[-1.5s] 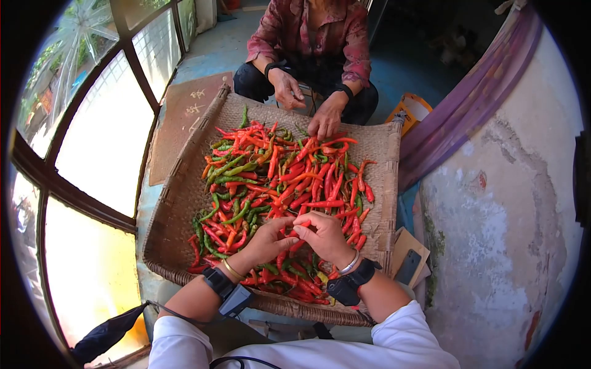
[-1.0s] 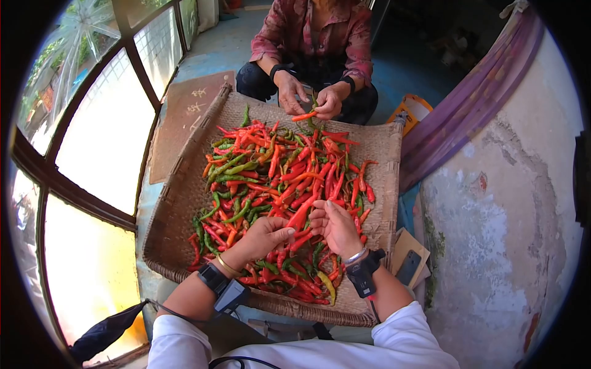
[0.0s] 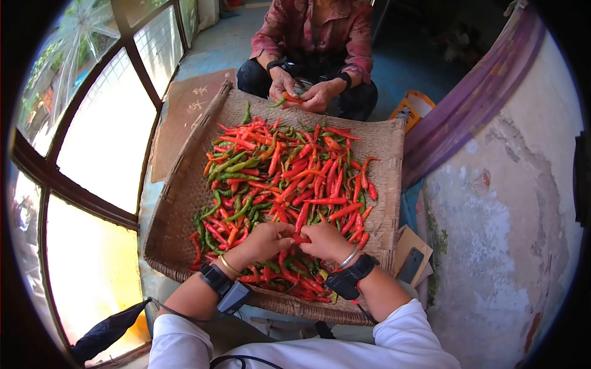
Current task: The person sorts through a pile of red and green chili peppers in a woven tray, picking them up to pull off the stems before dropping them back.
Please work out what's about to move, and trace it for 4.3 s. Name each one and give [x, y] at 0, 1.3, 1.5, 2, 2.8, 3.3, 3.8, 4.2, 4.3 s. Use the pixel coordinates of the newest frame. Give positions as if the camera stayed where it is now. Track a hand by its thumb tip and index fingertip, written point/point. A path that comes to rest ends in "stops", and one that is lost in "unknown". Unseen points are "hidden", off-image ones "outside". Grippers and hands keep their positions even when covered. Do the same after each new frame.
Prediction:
red chili pepper: [299, 239] [260, 172] [273, 160] stops
long red chili pepper: hidden [323, 207] [314, 212] [315, 220] [265, 144] [212, 125] stops
left hand: [293, 245]/[294, 233] [256, 186]/[265, 184] [260, 190]/[261, 177] [299, 238]/[301, 246] [254, 186]/[262, 173] [281, 258]/[284, 239] [281, 258]/[288, 239] [288, 249]/[288, 229] [290, 242]/[289, 220]
right hand: [305, 244]/[305, 237] [313, 215]/[308, 213] [306, 221]/[300, 218] [306, 221]/[303, 222] [329, 201]/[324, 201] [332, 213]/[338, 201] [330, 217]/[333, 206] [304, 224]/[308, 221] [298, 226]/[295, 228]

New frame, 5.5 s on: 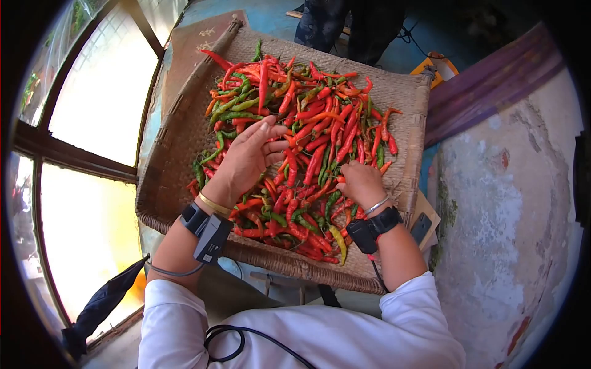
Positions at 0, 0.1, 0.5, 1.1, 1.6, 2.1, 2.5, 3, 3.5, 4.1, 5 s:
orange-red chili pepper: hidden hidden [317, 180] [303, 176] [279, 183] [247, 68] [245, 60] stops
red chili pepper: hidden hidden hidden hidden hidden [324, 197] [316, 184] [347, 122] [322, 84] stops
red chili pepper: hidden hidden hidden hidden hidden hidden hidden hidden hidden [303, 180] [315, 103]
left hand: [264, 122]/[279, 122] [294, 167]/[299, 162] [315, 201]/[316, 200] [298, 197]/[286, 204] [269, 202]/[258, 203] [279, 136]/[275, 116] [315, 204]/[308, 208] [289, 182]/[298, 172] [279, 181]/[278, 177] [298, 190]/[294, 181] [261, 179]/[261, 175]
right hand: [341, 184]/[347, 174] [341, 183]/[347, 174] [321, 171]/[316, 174] [337, 159]/[328, 166] [321, 186]/[324, 177] [315, 175]/[327, 180] [329, 159]/[322, 168] [381, 134]/[366, 122] [321, 171]/[317, 165] [321, 173]/[320, 178] [341, 158]/[342, 143]

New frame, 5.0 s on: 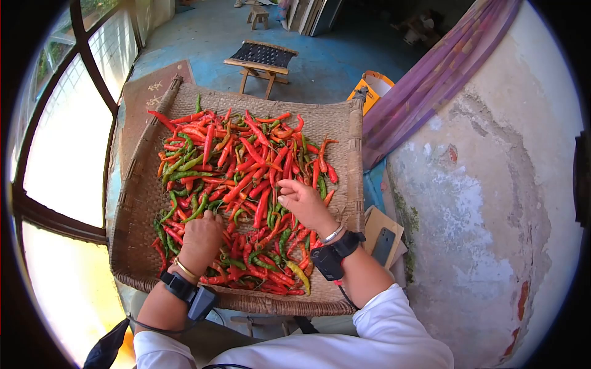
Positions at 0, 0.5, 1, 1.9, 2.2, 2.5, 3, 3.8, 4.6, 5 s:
curved olive-green chili pepper: hidden hidden [246, 228] [213, 138] stops
short green chili pepper: hidden hidden hidden hidden [251, 217] [276, 242] [248, 149] [236, 151] stops
slender green chili pepper: hidden hidden hidden hidden hidden hidden hidden hidden [270, 245] [276, 229]
long red chili pepper: hidden hidden hidden hidden hidden hidden hidden hidden [273, 265] [291, 231]
left hand: [214, 229]/[213, 227] [227, 228]/[225, 223] [236, 225]/[235, 218] [200, 220]/[192, 215] [238, 239]/[236, 233] [258, 262]/[261, 257] [253, 256]/[259, 247] [264, 254]/[264, 252] [261, 258]/[260, 246] [257, 248]/[257, 241]
right hand: [278, 200]/[279, 185] [264, 229]/[260, 214] [250, 247]/[247, 244] [260, 224]/[257, 224] [274, 225]/[269, 224] [279, 238]/[272, 239] [282, 192]/[283, 173] [298, 231]/[293, 228] [277, 245]/[273, 245] [315, 200]/[310, 197]

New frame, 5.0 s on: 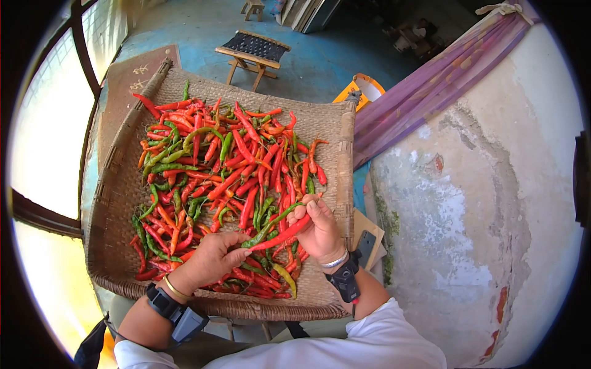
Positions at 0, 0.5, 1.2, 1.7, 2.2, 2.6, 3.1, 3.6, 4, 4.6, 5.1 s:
slender green chili pepper: [265, 231] [204, 127] [213, 126] [213, 126] [213, 126] [213, 126] [213, 126] [213, 126] hidden hidden hidden
long red chili pepper: [284, 234] [266, 243] [263, 235] [163, 125] [157, 126] stops
wrinkled green chili pepper: hidden hidden hidden hidden hidden hidden [265, 241] [264, 226] [172, 134] [170, 142] [170, 142]
left hand: [249, 252]/[247, 244] [195, 177]/[203, 168] [253, 249]/[254, 247] [192, 180]/[190, 170] [248, 259]/[249, 244] [245, 265]/[247, 247] [259, 260]/[263, 240] [243, 236]/[247, 242] [177, 168]/[190, 158] [244, 234]/[248, 227] [249, 244]/[251, 236]
right hand: [313, 203]/[307, 199] [289, 211]/[275, 208] [276, 218]/[269, 225] [272, 238]/[270, 220] [278, 249]/[272, 238] [277, 250]/[274, 242] [271, 235]/[271, 229] [282, 216]/[272, 214] [288, 218]/[293, 207] [293, 237]/[291, 223] [288, 245]/[294, 240]

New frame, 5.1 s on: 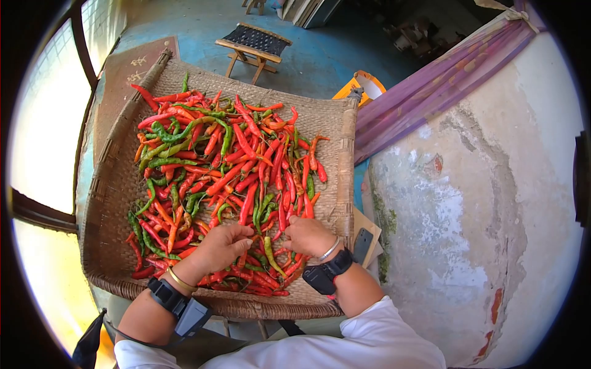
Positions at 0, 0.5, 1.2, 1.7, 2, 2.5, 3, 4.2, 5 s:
orange chili pepper: hidden [262, 252] [234, 191] [199, 167] stops
red chili pepper: hidden hidden hidden hidden hidden hidden hidden [266, 245] [238, 198]
left hand: [249, 242]/[251, 234] [263, 265]/[273, 243] [239, 220]/[245, 209] [239, 231]/[242, 225] [243, 263]/[246, 248] [243, 265]/[246, 249] [243, 268]/[245, 250] [265, 265]/[261, 267] [218, 216]/[228, 222]
right hand: [287, 243]/[294, 238] [269, 251]/[268, 254] [296, 203]/[293, 194] [280, 227]/[283, 211] [281, 219]/[283, 205] [282, 214]/[285, 197] [278, 216]/[283, 200] [272, 219]/[269, 216] [277, 211]/[277, 215]

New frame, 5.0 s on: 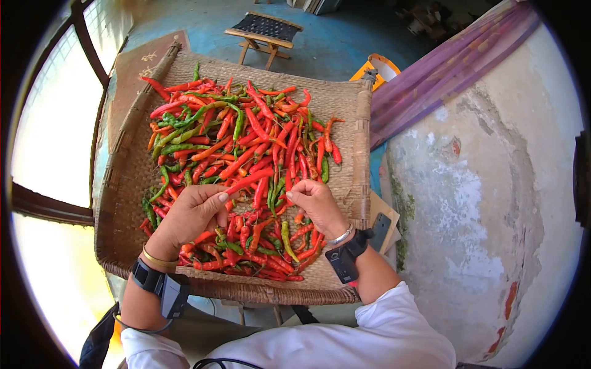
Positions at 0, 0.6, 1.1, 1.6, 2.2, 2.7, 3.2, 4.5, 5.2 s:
red chili pepper: [249, 180] [257, 178] [272, 213] [307, 126] [310, 131] [310, 131] [310, 131] hidden hidden
curved orange-red chili pepper: hidden hidden hidden hidden [259, 228] [256, 238] [259, 242] [315, 136] [310, 136]
left hand: [228, 196]/[238, 204] [238, 196]/[250, 199] [264, 235]/[258, 248] [259, 235]/[258, 242] [254, 248]/[254, 233] [252, 250]/[252, 240] [255, 252]/[254, 242] [244, 218]/[240, 197] [257, 241]/[259, 225]
right hand: [289, 192]/[290, 196] [289, 186]/[281, 178] [291, 190]/[285, 196] [340, 154]/[332, 141] [271, 234]/[266, 215] [267, 247]/[263, 234] [269, 247]/[273, 239] [321, 160]/[308, 155] [272, 219]/[267, 210]

